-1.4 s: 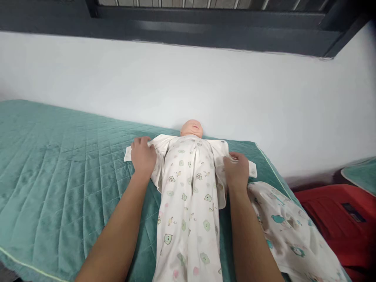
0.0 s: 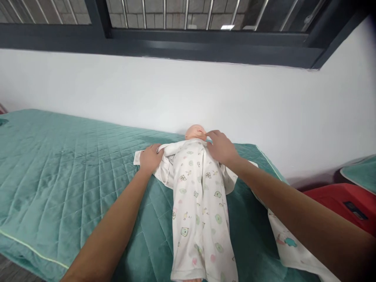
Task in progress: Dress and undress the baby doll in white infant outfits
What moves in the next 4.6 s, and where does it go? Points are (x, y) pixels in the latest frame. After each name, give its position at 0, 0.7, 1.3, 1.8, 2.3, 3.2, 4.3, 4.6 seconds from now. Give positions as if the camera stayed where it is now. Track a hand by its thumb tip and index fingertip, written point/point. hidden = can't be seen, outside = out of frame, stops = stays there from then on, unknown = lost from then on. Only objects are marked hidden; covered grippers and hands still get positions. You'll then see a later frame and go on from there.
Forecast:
baby doll in printed white pants: (198, 179) (197, 180) (203, 180) (201, 179) (201, 180) (192, 163) (185, 160) (185, 155)
white long-sleeved infant shirt: (166, 169) (167, 169) (170, 169) (169, 168) (168, 170) (228, 178) (224, 176) (224, 175)
left hand: (162, 148)/(161, 145) (160, 148)/(161, 144) (153, 154)/(160, 148) (160, 153)/(159, 142) (159, 153)/(159, 147) (228, 161)/(226, 157) stops
right hand: (210, 142)/(205, 136) (165, 154)/(165, 148) (176, 147)/(176, 144) (167, 149)/(168, 145) (220, 152)/(215, 147) (230, 157)/(226, 153) (233, 154)/(230, 158) (238, 156)/(235, 158)

